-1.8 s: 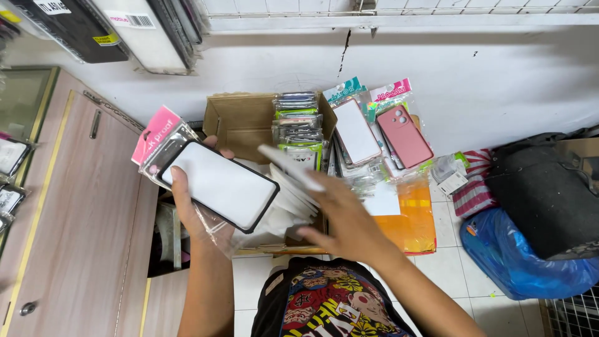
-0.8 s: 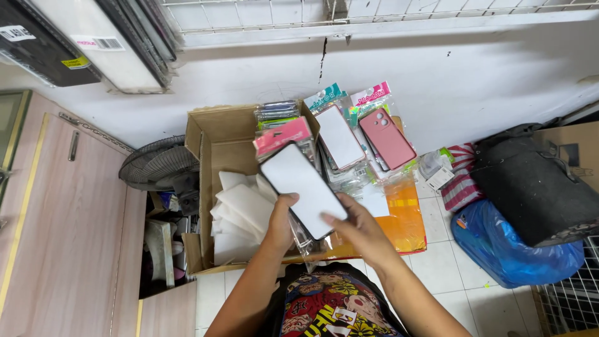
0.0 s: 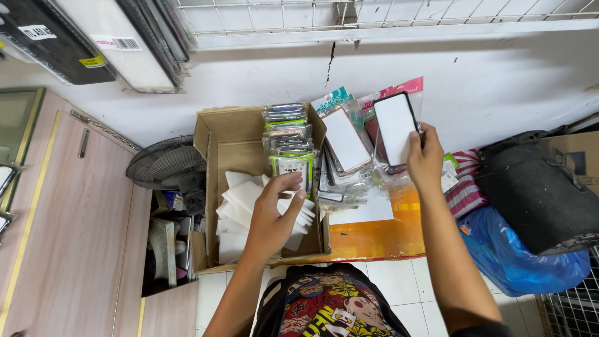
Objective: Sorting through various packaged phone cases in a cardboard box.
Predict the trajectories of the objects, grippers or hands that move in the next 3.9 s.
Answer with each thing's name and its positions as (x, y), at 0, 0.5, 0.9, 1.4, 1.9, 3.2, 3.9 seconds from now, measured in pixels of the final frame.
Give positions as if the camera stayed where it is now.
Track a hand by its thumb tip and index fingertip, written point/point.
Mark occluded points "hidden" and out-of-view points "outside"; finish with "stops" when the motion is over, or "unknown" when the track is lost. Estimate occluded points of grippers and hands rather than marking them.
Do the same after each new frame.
black-rimmed phone case with pink-header packet: (397, 128) (344, 132) (337, 131) stops
grey-rimmed phone case with lime-green packet: (291, 168) (291, 168) (292, 187) (290, 136) (269, 173) (294, 230) (293, 201)
left hand: (303, 193)/(299, 176) (288, 185)/(283, 155) (283, 187)/(285, 175) (302, 188)/(286, 165) (264, 162)/(296, 152) (203, 158)/(231, 153) (282, 177)/(306, 179)
right hand: (415, 132)/(416, 125) (357, 133)/(367, 120) (350, 146)/(366, 125) (314, 198)/(313, 161) (335, 213)/(333, 210) (333, 275)/(348, 262) (328, 237)/(333, 227)

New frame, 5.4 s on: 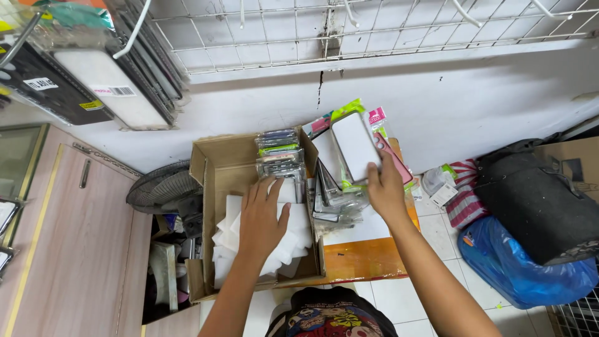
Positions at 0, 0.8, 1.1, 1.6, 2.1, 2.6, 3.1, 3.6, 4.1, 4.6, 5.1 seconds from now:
grey-rimmed phone case with lime-green packet: (356, 145) (335, 156) (335, 156) (335, 156) (335, 156) (335, 156) (335, 156) (335, 156) (335, 156) hidden hidden
black-rimmed phone case with pink-header packet: (284, 183) (277, 165) (303, 180) (288, 197) (297, 203) (326, 227) (294, 215) (227, 217) (291, 223) (348, 162) (332, 152)
white foam sheet: hidden hidden hidden hidden hidden hidden (334, 214) (288, 229) hidden hidden hidden
left hand: (289, 203)/(279, 179) (283, 202)/(268, 194) (301, 218)/(306, 186) (276, 180)/(306, 169) (288, 184)/(311, 182) (253, 180)/(288, 177) (267, 189)/(296, 185) (193, 200)/(220, 177) (285, 211)/(301, 188) (290, 202)/(273, 179) (288, 206)/(282, 176)
right hand: (371, 165)/(375, 153) (351, 196)/(358, 166) (335, 222)/(327, 201) (346, 251)/(344, 245) (329, 237)/(328, 226) (368, 257)/(373, 256) (338, 250)/(341, 231) (293, 291)/(287, 257) (317, 239)/(309, 229) (362, 189)/(362, 187) (344, 173)/(357, 151)

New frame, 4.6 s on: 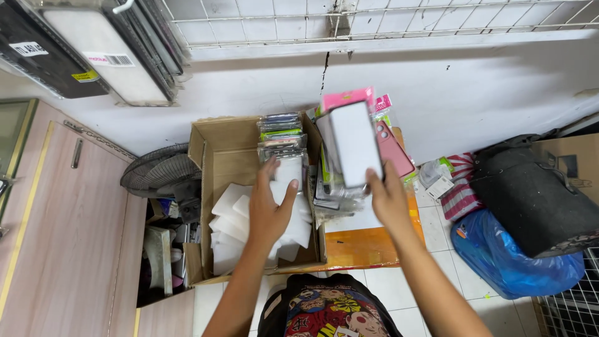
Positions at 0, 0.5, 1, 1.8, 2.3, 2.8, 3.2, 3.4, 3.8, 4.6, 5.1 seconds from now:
black-rimmed phone case with pink-header packet: (355, 142) (339, 133) stops
grey-rimmed phone case with purple-tag packet: (288, 173) (288, 173) (264, 136) (283, 184) (269, 176) (282, 183) (283, 183) (295, 188) (313, 206) (220, 181) (286, 195)
left hand: (295, 180)/(277, 157) (291, 185)/(287, 154) (272, 181)/(255, 171) (260, 156)/(294, 150) (240, 153)/(272, 153) (254, 154)/(290, 153) (255, 154)/(290, 154) (267, 156)/(301, 160) (232, 155)/(270, 155) (180, 173)/(208, 147) (279, 187)/(291, 159)
right hand: (368, 171)/(367, 169) (349, 154)/(364, 132) (353, 179)/(360, 153) (341, 225)/(337, 222) (331, 230)/(341, 236) (319, 221)/(321, 188) (323, 222)/(320, 208) (319, 222)/(317, 211) (364, 239)/(371, 238) (298, 260)/(298, 229) (323, 212)/(319, 199)

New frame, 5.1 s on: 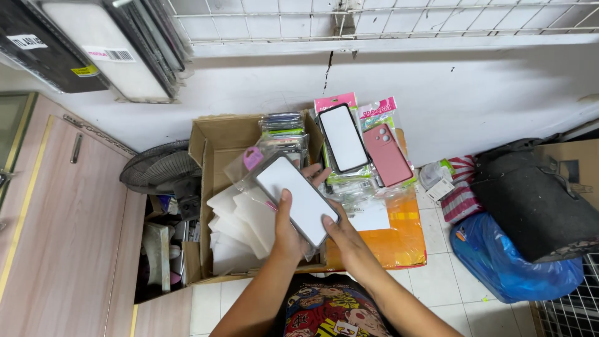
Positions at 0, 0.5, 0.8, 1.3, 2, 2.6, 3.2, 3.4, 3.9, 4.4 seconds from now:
grey-rimmed phone case with purple-tag packet: (296, 199) (370, 131) (353, 133) (359, 137) stops
black-rimmed phone case with holographic packet: (292, 169) (292, 169) (294, 157) (288, 139) (367, 153) (371, 169) (303, 184) stops
black-rimmed phone case with teal-header packet: hidden hidden hidden hidden (278, 149) (289, 163) stops
left hand: (286, 190)/(298, 161) (299, 178)/(279, 152) (294, 178)/(291, 155) (273, 175)/(258, 173) (276, 174)/(277, 167) (279, 158)/(254, 134) (288, 164)/(317, 152) (289, 162)/(319, 152) (295, 164)/(318, 152) (274, 155)/(312, 162)
right hand: (328, 216)/(324, 202) (377, 158)/(381, 148) (356, 155)/(376, 134) (363, 170)/(374, 146) (375, 164)/(376, 156) (379, 180)/(380, 172) (333, 226)/(333, 202) (335, 226)/(335, 212) (328, 220)/(331, 217) (332, 229)/(332, 218)

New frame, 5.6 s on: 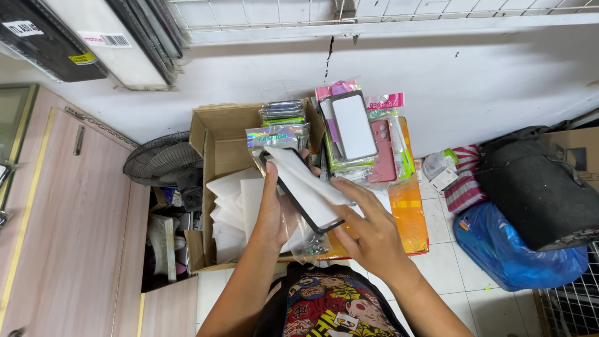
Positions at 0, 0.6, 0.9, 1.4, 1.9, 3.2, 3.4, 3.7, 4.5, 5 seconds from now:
black-rimmed phone case with holographic packet: (301, 191) (246, 181) (294, 197) (334, 188) (385, 135) hidden hidden (386, 134) stops
black-rimmed phone case with teal-header packet: (283, 154) (283, 154) (283, 154) (283, 154) (283, 154) (373, 141) (375, 150) (342, 167) (283, 180) (291, 184)
white foam sheet: (307, 178) (285, 221) (282, 210) (278, 192) (278, 192) hidden hidden hidden hidden hidden
left hand: (267, 162)/(301, 153) (201, 164)/(227, 140) (276, 186)/(296, 154) (304, 177)/(316, 166) (292, 159)/(282, 137) (323, 188)/(320, 165) (325, 199)/(319, 165) (294, 177)/(295, 169) (243, 151)/(281, 134) (246, 148)/(298, 151)
right hand: (335, 227)/(330, 201) (299, 252)/(310, 242) (338, 201)/(322, 183) (349, 197)/(348, 182) (392, 147)/(404, 129) (351, 177)/(351, 167) (358, 180)/(361, 169) (386, 176)/(384, 165) (350, 195)/(349, 192) (325, 223)/(319, 208)

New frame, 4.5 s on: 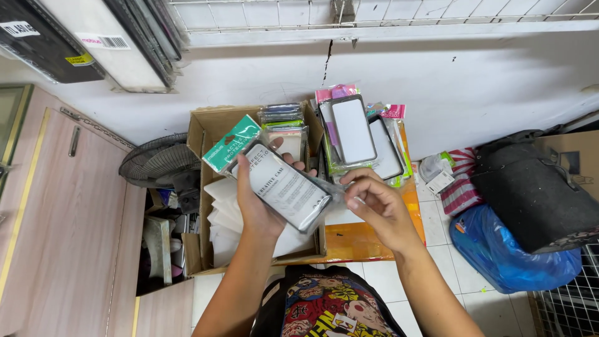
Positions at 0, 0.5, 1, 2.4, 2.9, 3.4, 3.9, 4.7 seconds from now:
black-rimmed phone case with teal-header packet: (281, 185) (289, 190) (327, 221) (294, 210) (354, 140) (342, 127) stops
cream phone case in clear packet: (289, 145) (289, 145) (289, 145) (289, 145) (289, 145) (289, 145) (280, 163) (281, 196)
left hand: (240, 157)/(279, 140) (243, 154)/(296, 156) (210, 160)/(252, 158) (272, 194)/(298, 161) (291, 173)/(277, 157) (286, 167)/(280, 134) (279, 163)/(277, 153) (291, 185)/(316, 156)
right hand: (347, 201)/(346, 197) (323, 229)/(316, 215) (357, 243)/(369, 238) (322, 219)/(313, 210) (366, 163)/(368, 159) (357, 141)/(368, 121) (365, 172)/(372, 157) (333, 212)/(330, 188)

